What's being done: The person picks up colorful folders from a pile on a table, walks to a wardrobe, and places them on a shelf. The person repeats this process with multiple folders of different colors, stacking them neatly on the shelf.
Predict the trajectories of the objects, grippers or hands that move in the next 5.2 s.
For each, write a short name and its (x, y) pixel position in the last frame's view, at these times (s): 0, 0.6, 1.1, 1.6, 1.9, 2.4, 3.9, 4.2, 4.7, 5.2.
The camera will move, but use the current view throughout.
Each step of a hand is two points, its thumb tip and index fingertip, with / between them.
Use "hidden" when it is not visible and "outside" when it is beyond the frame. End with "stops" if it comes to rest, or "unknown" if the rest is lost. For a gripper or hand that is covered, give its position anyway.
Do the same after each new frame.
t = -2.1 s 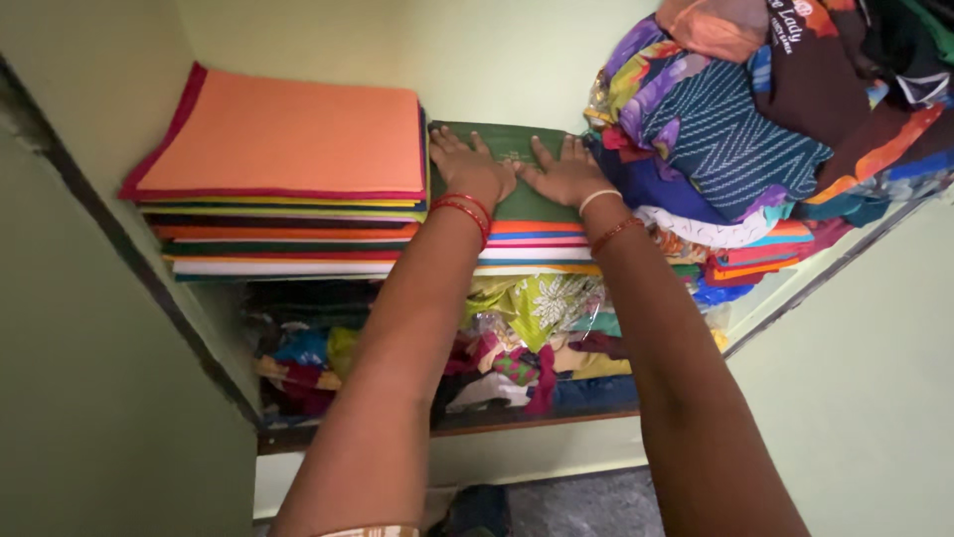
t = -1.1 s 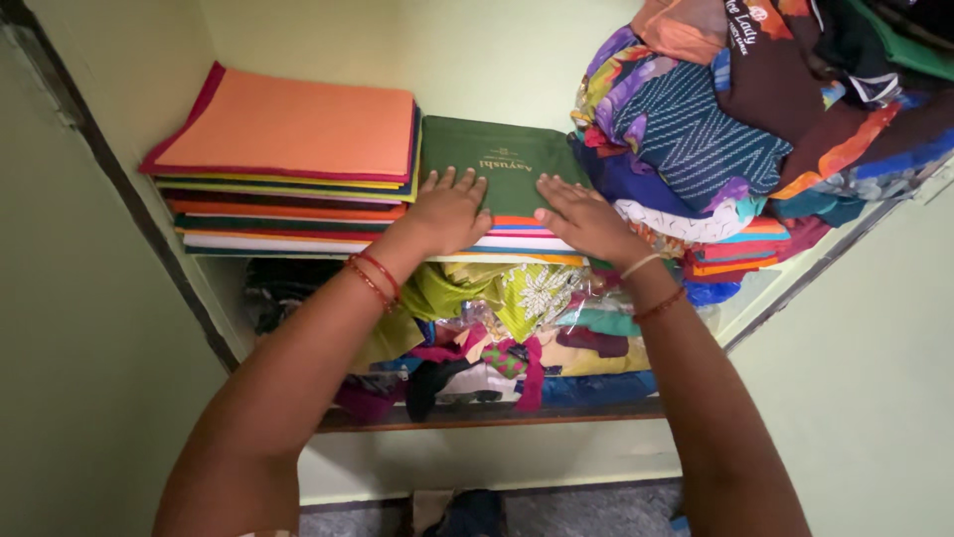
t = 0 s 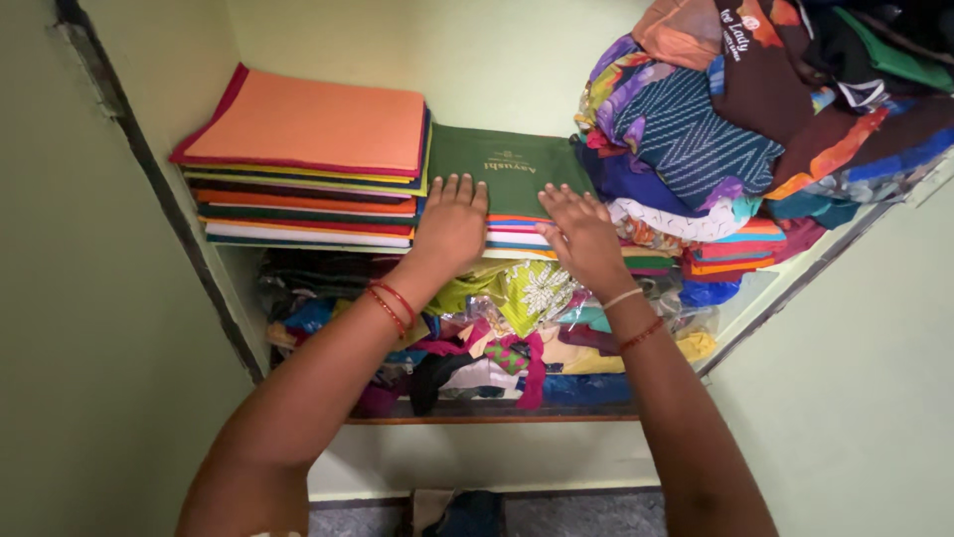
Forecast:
dark green folder with gold lettering: (507, 172) (505, 166) (498, 171) (499, 172) (493, 150) (482, 160) hidden hidden hidden hidden
left hand: (482, 222)/(477, 182) (528, 163)/(498, 128) (516, 173)/(493, 133) (521, 171)/(476, 133) (511, 159)/(468, 124) (489, 191)/(436, 149) outside outside unknown
right hand: (543, 226)/(543, 195) (533, 186)/(543, 190) (507, 149)/(527, 131) (522, 155)/(545, 146) (518, 155)/(532, 139) (506, 216)/(523, 176) outside outside unknown

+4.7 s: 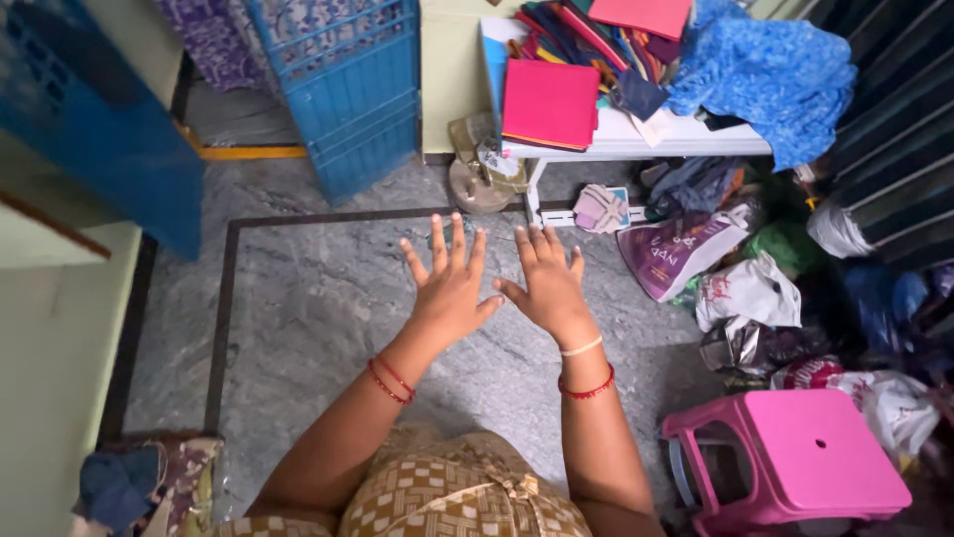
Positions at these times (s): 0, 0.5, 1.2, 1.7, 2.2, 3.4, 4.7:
red and salmon-pink folder: (641, 13) (641, 13) (641, 13) (641, 13) (646, 11) (551, 8) (441, 41)
left hand: (501, 301)/(477, 231) (544, 232)/(531, 167) (545, 128)/(542, 72) (556, 77)/(558, 34) (552, 65)/(550, 27) outside (402, 44)/(390, 23)
right hand: (496, 286)/(520, 231) (563, 218)/(583, 187) (566, 106)/(570, 93) (616, 49)/(610, 51) (628, 3)/(618, 5) outside (504, 4)/outside

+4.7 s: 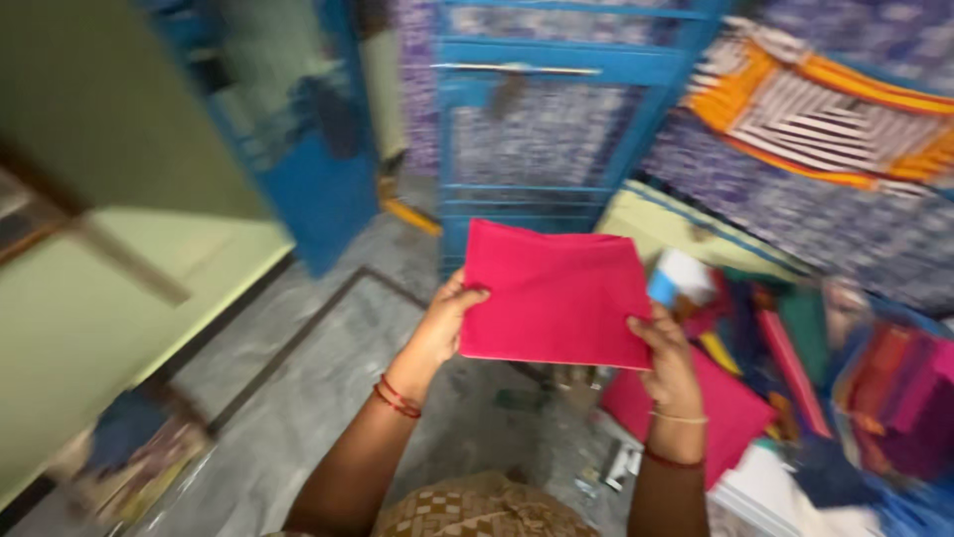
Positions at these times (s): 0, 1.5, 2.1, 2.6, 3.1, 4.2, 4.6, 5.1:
red and salmon-pink folder: (555, 297) outside outside outside outside outside outside outside
left hand: (486, 295)/(491, 267) outside outside outside outside outside outside outside
right hand: (633, 322)/(630, 300) outside outside outside outside outside outside outside

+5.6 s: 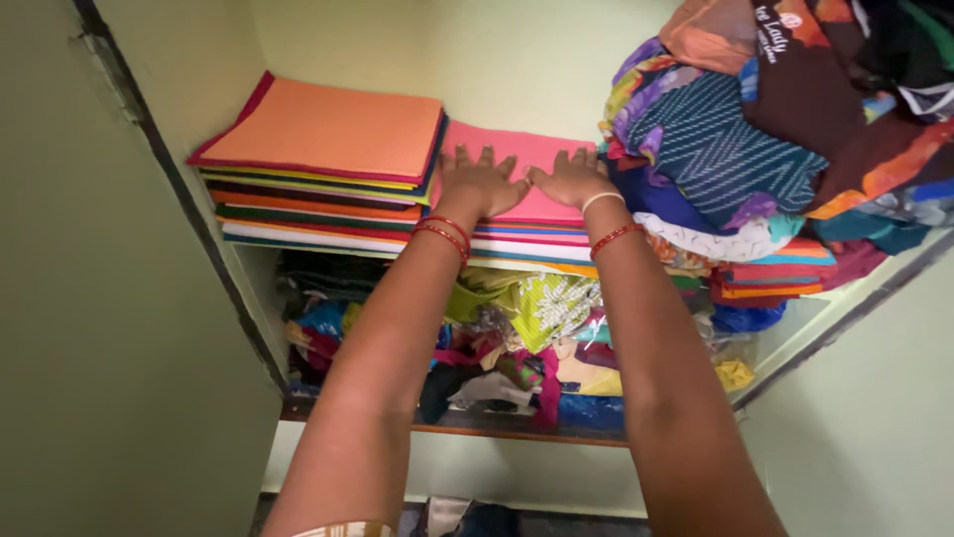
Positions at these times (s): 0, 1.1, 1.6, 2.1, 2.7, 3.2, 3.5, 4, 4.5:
red and salmon-pink folder: (517, 175) (546, 176) (537, 177) (544, 171) (511, 181) (475, 197) (475, 197) hidden hidden
left hand: (531, 180)/(514, 153) (529, 176)/(498, 148) (521, 181)/(509, 154) (530, 171)/(513, 183) (490, 237)/(487, 206) (463, 252)/(460, 219) (452, 261)/(448, 227) (581, 482)/(568, 413) outside
right hand: (528, 171)/(564, 150) (556, 200)/(572, 174) (571, 200)/(586, 179) (576, 225)/(597, 196) (522, 236)/(552, 212) (474, 288)/(514, 246) (517, 437)/(565, 404) outside unknown

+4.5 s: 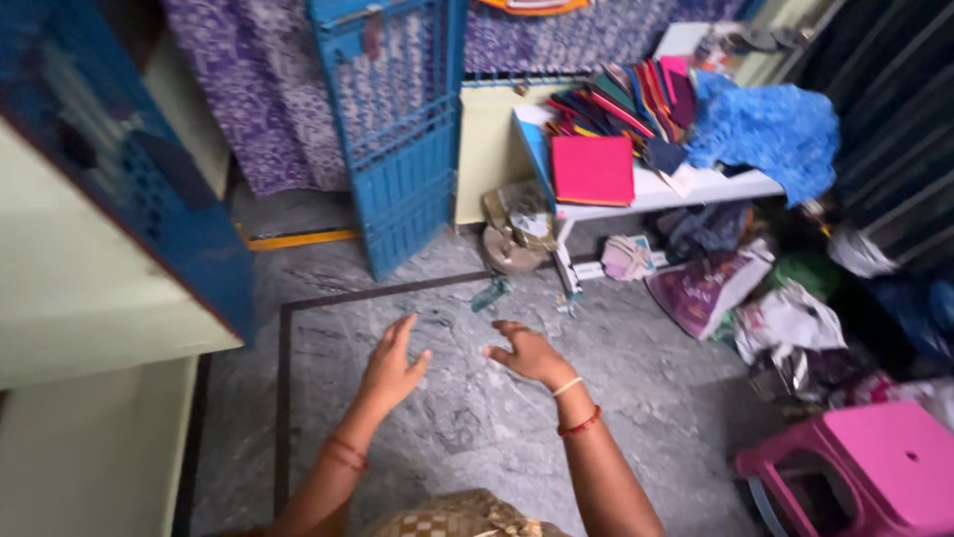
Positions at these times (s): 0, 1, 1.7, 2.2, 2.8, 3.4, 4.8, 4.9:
left hand: (428, 355)/(411, 315) (548, 233)/(543, 208) (588, 180)/(584, 161) (591, 184)/(586, 167) (581, 190)/(573, 171) (571, 189)/(557, 187) (568, 176)/(567, 166) (558, 179)/(555, 169)
right hand: (487, 352)/(496, 326) (569, 239)/(577, 231) (609, 192)/(612, 186) (591, 213)/(594, 185) (590, 217)/(589, 193) (604, 185)/(604, 189) (616, 170)/(609, 167) (611, 161)/(606, 157)

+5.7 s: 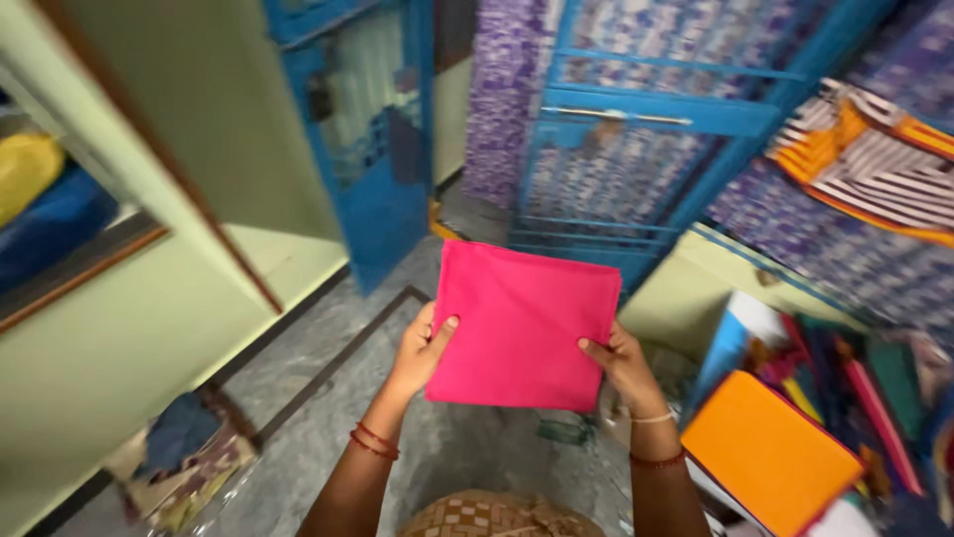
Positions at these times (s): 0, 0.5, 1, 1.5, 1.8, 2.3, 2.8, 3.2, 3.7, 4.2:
bright magenta folder: (523, 327) (277, 363) (108, 387) outside outside outside outside outside outside outside
left hand: (456, 320)/(464, 306) (190, 385)/(200, 363) (22, 438)/(43, 419) outside outside outside outside outside outside outside
right hand: (580, 342)/(579, 317) (358, 342)/(347, 323) (199, 332)/(182, 320) (97, 306)/(68, 295) outside outside outside outside outside outside

